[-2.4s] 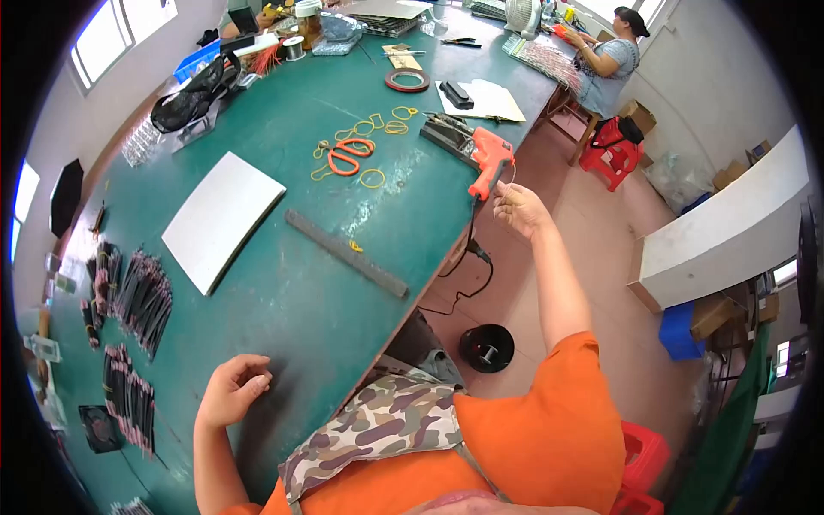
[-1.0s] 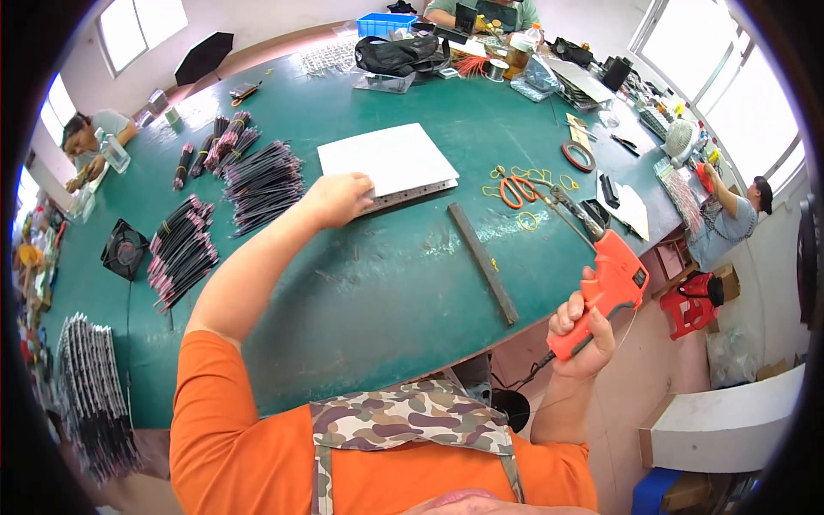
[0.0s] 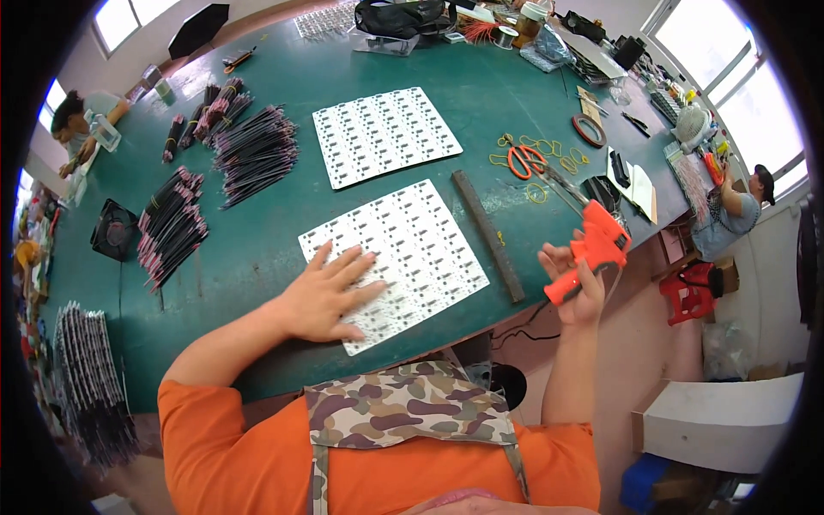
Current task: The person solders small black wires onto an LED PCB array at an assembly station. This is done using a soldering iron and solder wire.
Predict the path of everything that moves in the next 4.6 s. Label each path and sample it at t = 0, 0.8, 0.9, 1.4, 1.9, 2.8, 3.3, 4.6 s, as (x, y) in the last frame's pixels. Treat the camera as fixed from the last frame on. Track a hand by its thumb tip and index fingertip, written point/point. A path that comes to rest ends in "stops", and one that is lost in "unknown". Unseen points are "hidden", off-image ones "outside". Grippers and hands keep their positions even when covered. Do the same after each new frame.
orange soldering gun: (599, 241) (586, 213) (594, 216) (598, 219) (597, 225) (558, 234) (483, 228) (416, 257)
white LED PCB panel: (395, 261) (412, 268) stops
bunch of short black wires: hidden hidden hidden hidden (278, 169) (264, 200) (280, 249) (288, 258)
left hand: (363, 332)/(380, 282) (355, 278)/(360, 229) (293, 210)/(289, 169) (266, 182)/(272, 171) (267, 182)/(268, 173) (273, 179)/(278, 175) (300, 258)/(312, 239) (310, 260)/(319, 246)
right hand: (585, 259)/(581, 231) (576, 236)/(562, 207) (585, 238)/(573, 209) (589, 238)/(579, 209) (588, 242)/(579, 215) (543, 282)/(534, 226) (469, 277)/(467, 225) (415, 295)/(409, 277)

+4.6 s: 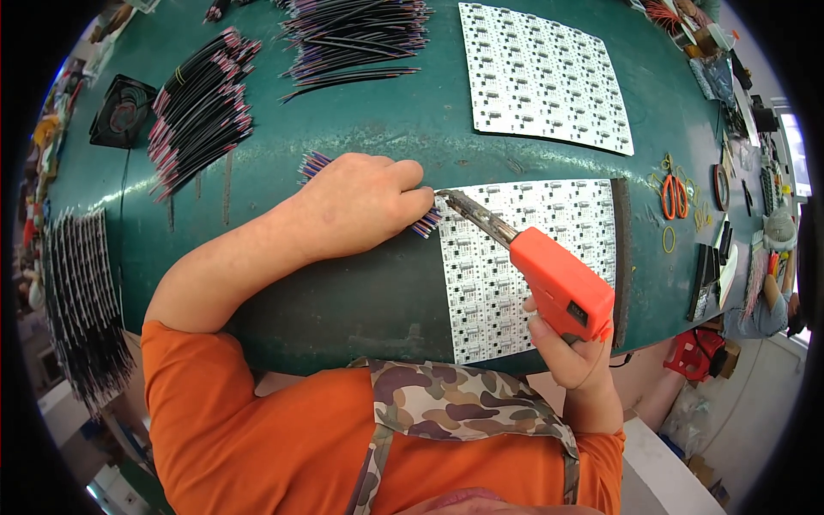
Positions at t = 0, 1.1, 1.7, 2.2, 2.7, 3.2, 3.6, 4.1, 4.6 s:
orange soldering gun: (556, 277) (551, 289) (535, 301) (573, 299) (558, 309) (541, 316) (545, 318) (549, 318) (544, 323)
bunch of short black wires: (371, 196) (373, 186) (372, 185) (371, 185) (368, 210) (373, 211) stops
right hand: (536, 323)/(538, 298) (533, 334)/(533, 297) (528, 335)/(538, 285) (548, 340)/(554, 301) (538, 347)/(541, 312) (532, 343)/(541, 300) (533, 349)/(540, 311) (531, 353)/(535, 322) (528, 355)/(532, 323)

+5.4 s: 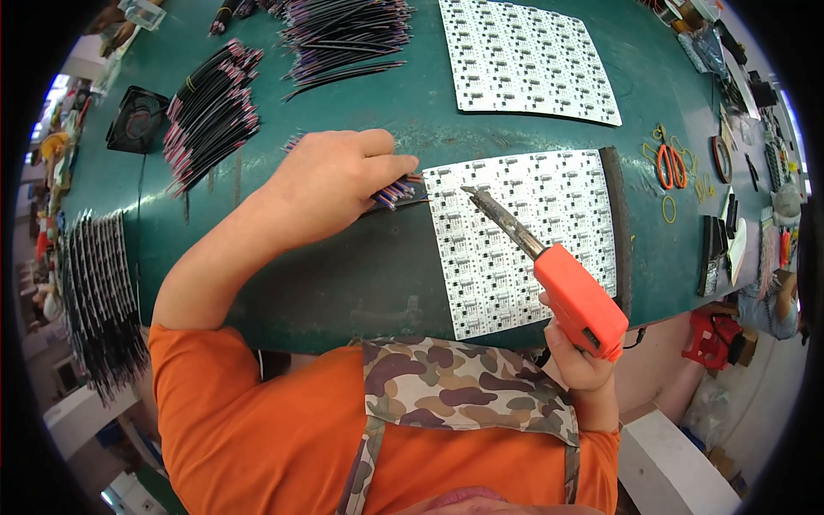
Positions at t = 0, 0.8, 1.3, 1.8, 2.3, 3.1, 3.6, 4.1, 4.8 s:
orange soldering gun: (575, 295) (550, 298) (542, 301) (558, 294) (554, 299) (548, 304) (562, 309) (566, 308) (549, 300)
bunch of short black wires: (358, 173) (369, 217) (370, 217) (371, 215) (372, 214) (373, 214) (371, 214) (366, 212) (369, 207)
left hand: (385, 189)/(412, 169) (407, 230)/(418, 218) (413, 235)/(420, 220) (409, 234)/(420, 219) (404, 232)/(421, 222) (406, 235)/(420, 222) (405, 234)/(418, 224) (389, 220)/(413, 206) (392, 234)/(420, 218)
right hand: (548, 332)/(556, 296) (534, 337)/(536, 299) (530, 337)/(532, 300) (538, 336)/(535, 306) (536, 338)/(534, 308) (531, 343)/(530, 317) (537, 346)/(541, 318) (545, 344)/(549, 313) (532, 337)/(535, 312)

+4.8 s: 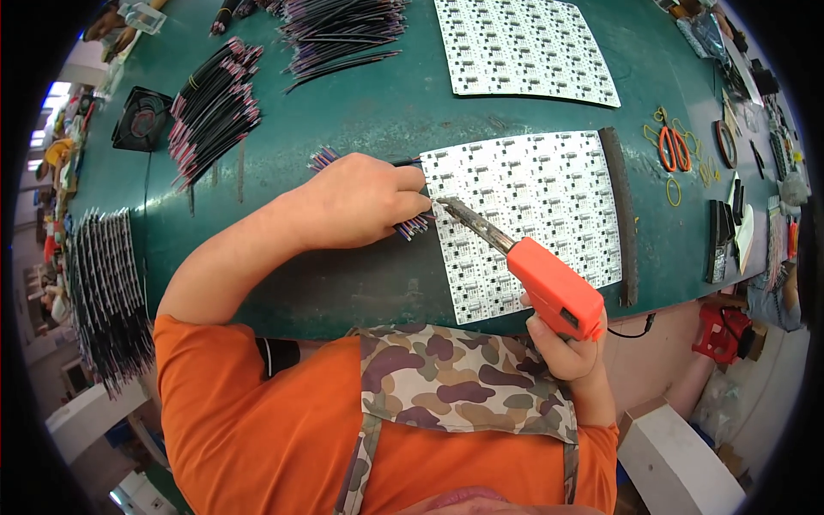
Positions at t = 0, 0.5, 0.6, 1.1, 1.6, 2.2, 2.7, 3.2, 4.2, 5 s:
orange soldering gun: (551, 283) (546, 284) (545, 286) (580, 293) (605, 287) (612, 271) (623, 292) (559, 290) (563, 296) (550, 304)
bunch of short black wires: (369, 193) (371, 191) (371, 192) (370, 192) (367, 195) (314, 125) (364, 212) (370, 210) stops
left hand: (393, 219)/(421, 202) (396, 218)/(422, 207) (396, 218)/(422, 207) (398, 216)/(419, 207) (395, 213)/(424, 200) (351, 122)/(350, 94) (399, 225)/(411, 216) (404, 225)/(424, 214) (405, 223)/(416, 218) (408, 224)/(405, 221)
right hand: (535, 321)/(537, 295) (530, 323)/(531, 294) (529, 325)/(531, 295) (553, 330)/(558, 299) (577, 319)/(584, 274) (588, 303)/(598, 256) (589, 337)/(598, 277) (539, 326)/(538, 298) (539, 333)/(544, 299) (531, 337)/(536, 300)

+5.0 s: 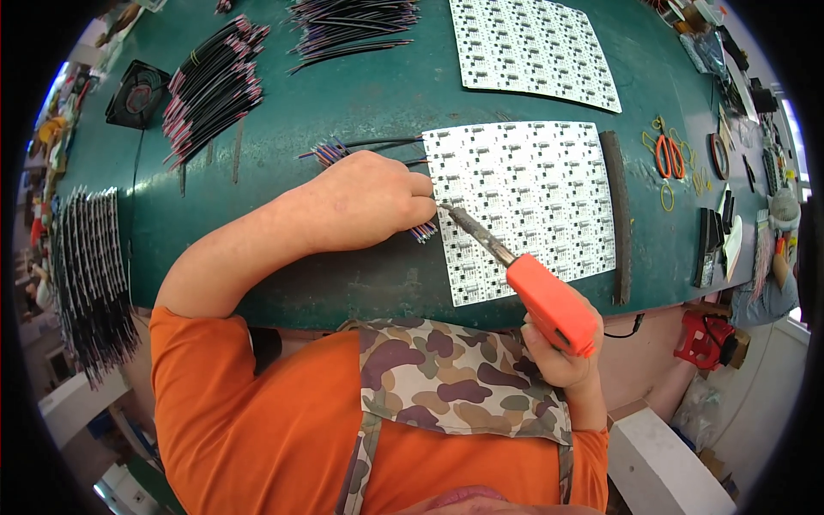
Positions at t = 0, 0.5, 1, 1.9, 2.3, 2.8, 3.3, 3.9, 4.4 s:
orange soldering gun: (548, 299) (565, 300) (565, 306) (558, 311) (555, 313) (547, 314) (568, 317) (571, 314) (573, 324)
bunch of short black wires: (375, 192) (378, 187) (381, 212) (380, 222) (379, 224) (381, 220) (378, 220) (325, 151) (389, 251)
left hand: (410, 212)/(407, 210) (409, 207)/(420, 193) (409, 226)/(422, 211) (416, 239)/(430, 225) (415, 239)/(429, 225) (415, 240)/(426, 230) (411, 240)/(424, 229) (352, 146)/(362, 137) (407, 258)/(431, 243)
right hand: (528, 331)/(535, 294) (537, 331)/(551, 292) (538, 338)/(552, 300) unknown

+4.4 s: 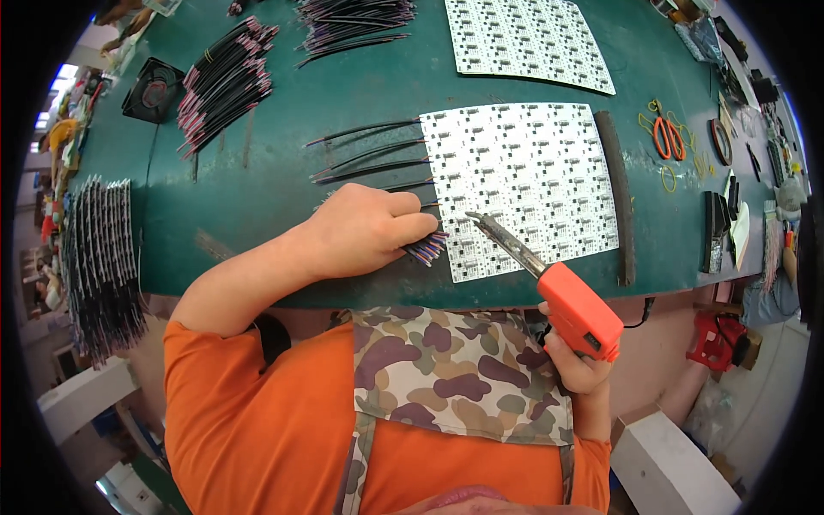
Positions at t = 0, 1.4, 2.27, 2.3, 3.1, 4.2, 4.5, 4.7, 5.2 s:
orange soldering gun: (577, 305) (554, 311) (569, 326) (568, 327) (553, 330) (549, 339) (555, 341) (570, 341) (566, 343)
left hand: (407, 238)/(430, 222) (417, 238)/(425, 233) (407, 235)/(435, 223) (407, 241)/(435, 229) (415, 259)/(435, 247) (421, 256)/(421, 251) (420, 257)/(437, 249) (418, 257)/(435, 248) (423, 241)/(421, 218)
right hand: (555, 335)/(560, 301) (536, 341)/(546, 298) (542, 350)/(555, 312) (542, 351)/(555, 314) (534, 352)/(544, 316) (531, 360)/(541, 322) (534, 361)/(545, 325) (542, 363)/(556, 328) (543, 366)/(558, 327)

